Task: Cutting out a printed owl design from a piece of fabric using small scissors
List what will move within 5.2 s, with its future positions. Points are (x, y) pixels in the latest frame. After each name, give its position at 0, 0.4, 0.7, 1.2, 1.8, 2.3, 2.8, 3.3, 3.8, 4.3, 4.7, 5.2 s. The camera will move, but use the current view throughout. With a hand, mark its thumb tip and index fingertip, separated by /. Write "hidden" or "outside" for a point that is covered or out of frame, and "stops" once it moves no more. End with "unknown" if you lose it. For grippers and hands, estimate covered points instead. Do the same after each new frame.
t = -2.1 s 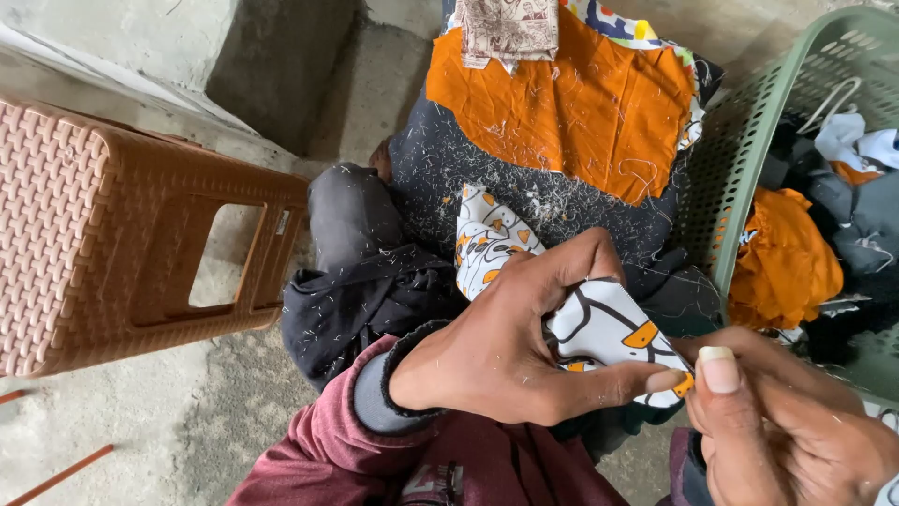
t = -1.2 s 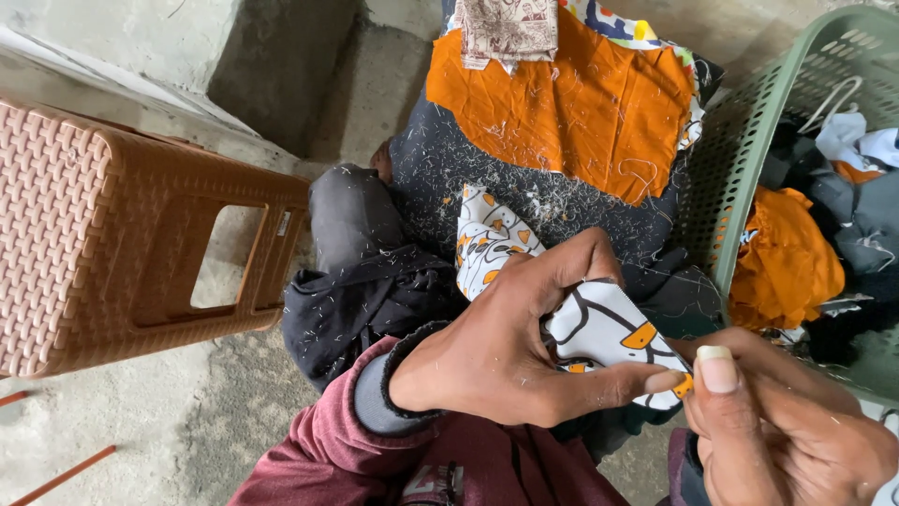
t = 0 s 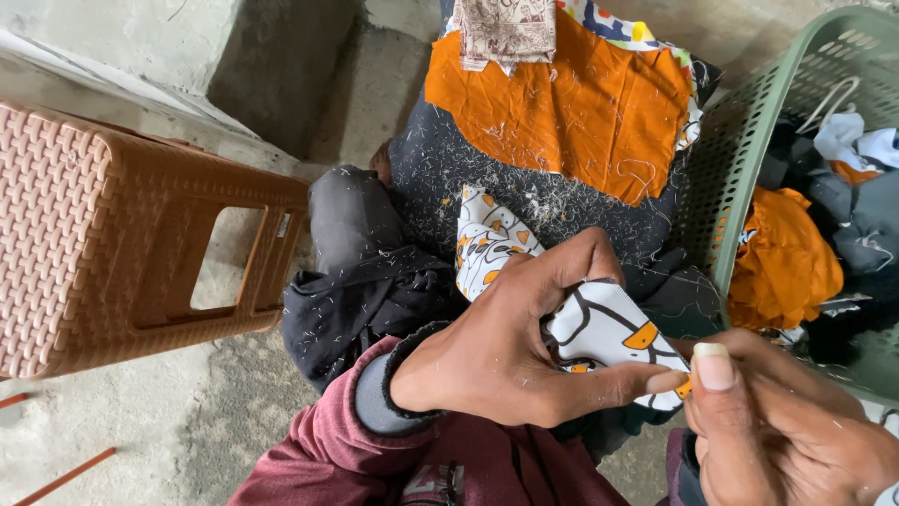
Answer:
white fabric with orange bird print: (597, 323) (597, 325) (598, 327) (600, 330) (599, 330) (603, 331) (603, 331) (602, 333) (602, 334) (592, 334) (589, 334) (570, 310)
small metal scissors: (681, 357) (680, 355) (675, 352) (671, 352) hidden hidden hidden hidden hidden (711, 379) (735, 377) (734, 385)
left hand: (662, 384)/(599, 319) (659, 385)/(599, 323) (655, 385)/(603, 321) (657, 390)/(613, 328) (660, 391)/(610, 324) (663, 389)/(612, 326) (661, 392)/(614, 324) (661, 392)/(613, 329) (660, 393)/(608, 328) (639, 376)/(600, 331) (654, 393)/(598, 322) (621, 346)/(592, 315)
right hand: (703, 341)/(681, 412) (700, 342)/(681, 408) (703, 347)/(682, 405) (697, 351)/(675, 370) (695, 343)/(681, 373) (695, 346)/(677, 367) (695, 348)/(679, 373) (692, 346)/(677, 375) (688, 345)/(673, 367) (646, 361)/(655, 342) (669, 347)/(679, 363) (676, 349)/(674, 377)

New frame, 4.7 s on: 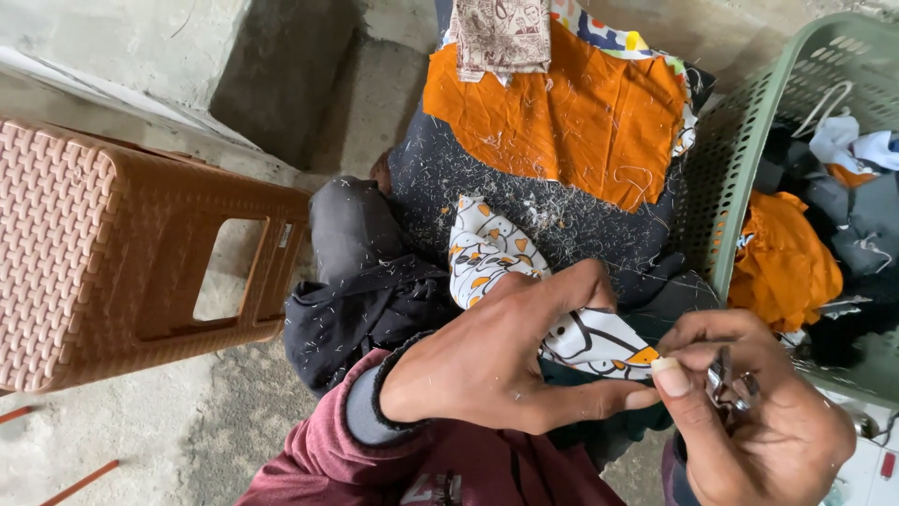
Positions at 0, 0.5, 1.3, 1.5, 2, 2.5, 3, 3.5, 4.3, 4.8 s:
white fabric with orange bird print: (583, 342) (564, 318) (566, 302) (567, 314) (564, 322) (568, 329) (566, 326) (564, 326) (566, 329) (572, 332)
small metal scissors: (728, 382) (727, 391) (723, 380) (722, 383) (685, 373) (671, 372) stops
left hand: (645, 400)/(590, 330) (612, 355)/(583, 325) (586, 317)/(575, 315) (615, 355)/(575, 322) (621, 365)/(537, 323) (632, 371)/(556, 332) (632, 375)/(553, 327) (630, 372)/(557, 328) (635, 378)/(554, 328) (637, 382)/(560, 334)
right hand: (663, 354)/(673, 369) (670, 355)/(669, 383) (674, 347)/(695, 379) (675, 354)/(684, 376) (715, 377)/(664, 345) (687, 357)/(655, 378) (684, 358)/(657, 355) (686, 355)/(651, 366) (686, 354)/(650, 402) (684, 353)/(648, 376)

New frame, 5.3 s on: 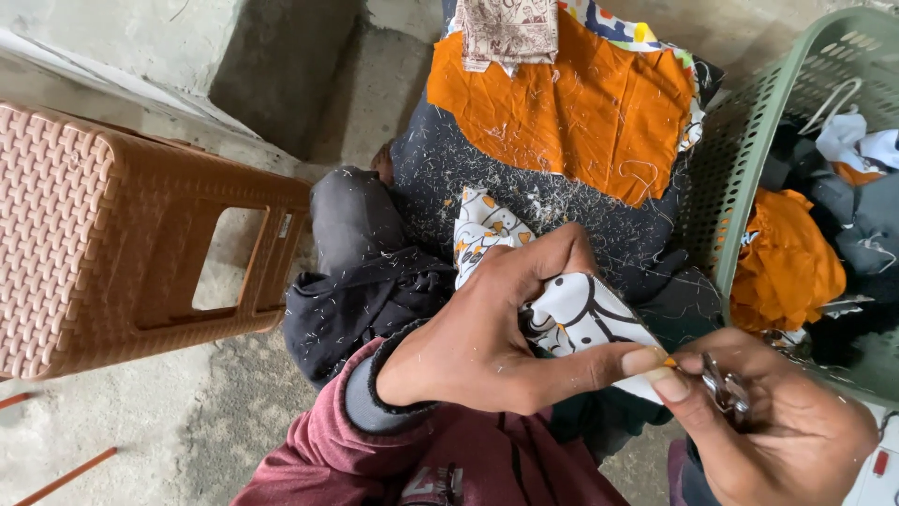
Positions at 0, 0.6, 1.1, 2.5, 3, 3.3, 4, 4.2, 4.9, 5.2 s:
white fabric with orange bird print: (573, 315) (554, 309) (568, 325) (567, 323) (568, 322) (571, 322) (581, 327) stops
small metal scissors: (722, 387) (736, 409) (676, 375) (672, 370) (668, 367) (676, 372) (670, 366) (670, 365) (678, 370) (682, 372)
left hand: (642, 357)/(553, 314) (622, 348)/(543, 309) (624, 369)/(567, 326) (639, 365)/(562, 317) (633, 365)/(563, 318) (639, 365)/(562, 317) (642, 370)/(592, 315) stops
right hand: (664, 369)/(672, 380) (675, 375)/(686, 392) (705, 353)/(660, 384) (690, 346)/(668, 392) (679, 344)/(662, 388) (696, 355)/(663, 389) (690, 346)/(696, 432) (683, 344)/(665, 398) (681, 346)/(647, 355) (679, 344)/(654, 364)

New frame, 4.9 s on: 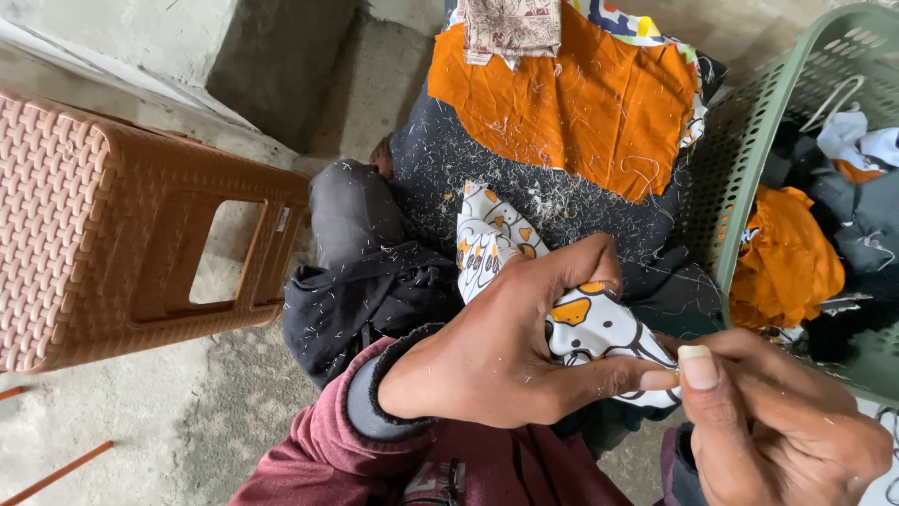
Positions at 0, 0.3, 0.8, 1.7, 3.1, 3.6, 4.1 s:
white fabric with orange bird print: (590, 326) (590, 326) (571, 312) (565, 315) (584, 327) stops
small metal scissors: (685, 367) (688, 369) (694, 373) (692, 374) (665, 362) stops
left hand: (654, 366)/(601, 316) (654, 366)/(599, 314) (646, 356)/(577, 302) (630, 359)/(542, 302) (653, 374)/(581, 315) stops
right hand: (689, 343)/(654, 351) (687, 340)/(660, 360) (637, 368)/(648, 357) (727, 389)/(699, 357) (690, 350)/(671, 389) (683, 342)/(659, 367) (677, 340)/(658, 359)

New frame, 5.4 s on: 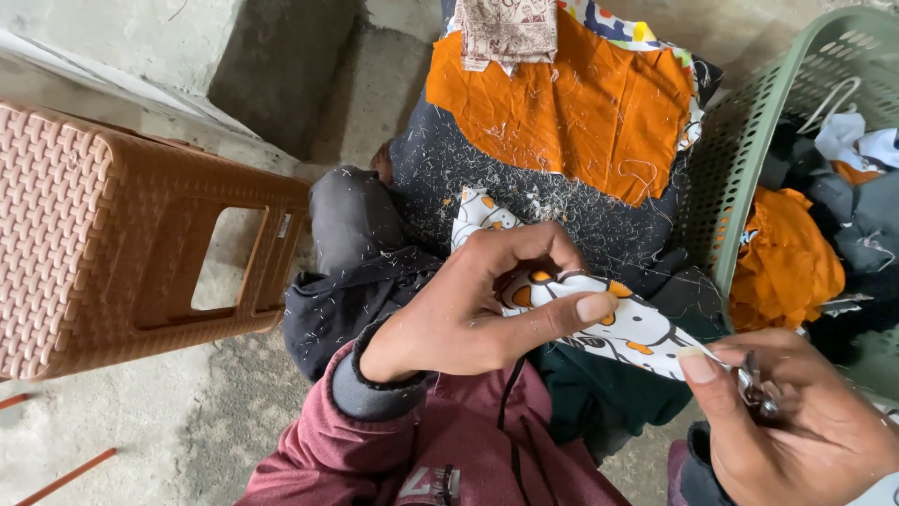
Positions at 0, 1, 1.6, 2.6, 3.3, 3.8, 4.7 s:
white fabric with orange bird print: (604, 326) (575, 309) (583, 317) (583, 318) (583, 316) (583, 317) (597, 327)
small metal scissors: (751, 387) (699, 373) (676, 367) (673, 365) stops
left hand: (602, 305)/(580, 306) (634, 347)/(569, 318) (653, 362)/(583, 320) (650, 365)/(584, 319) (652, 368)/(578, 316) (652, 362)/(580, 319) (660, 381)/(593, 333)
right hand: (695, 342)/(717, 385) (729, 389)/(707, 362) (700, 348)/(681, 408) (696, 345)/(673, 397) (690, 345)/(698, 437) (695, 348)/(666, 396) (692, 344)/(679, 414)

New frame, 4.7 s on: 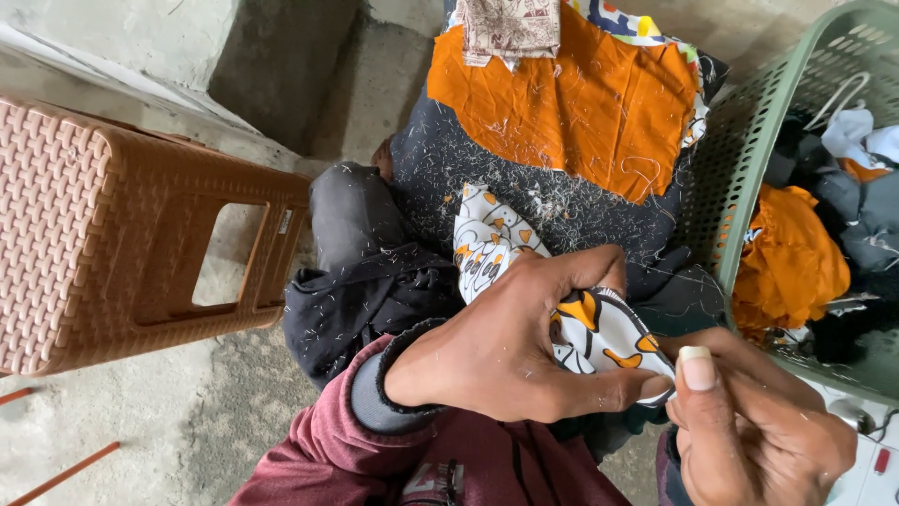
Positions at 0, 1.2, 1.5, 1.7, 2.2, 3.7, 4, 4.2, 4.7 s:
white fabric with orange bird print: (596, 330) (596, 328) (592, 323) (587, 326) (588, 280) (626, 286) stops
small metal scissors: (669, 365) (689, 362) (701, 379) (712, 367) (744, 361) (708, 356) (709, 349) stops
left hand: (659, 386)/(592, 336) (660, 380)/(592, 329) (646, 371)/(611, 317) (644, 381)/(582, 322) (588, 291)/(556, 250) (671, 346)/(652, 227) (679, 346)/(656, 233) stops
right hand: (693, 347)/(679, 417) (694, 382)/(681, 353) (653, 347)/(655, 365) (674, 343)/(671, 356) (694, 329)/(706, 351) (723, 355)/(711, 422) (727, 345)/(687, 399) (729, 345)/(708, 425) (730, 340)/(706, 425)

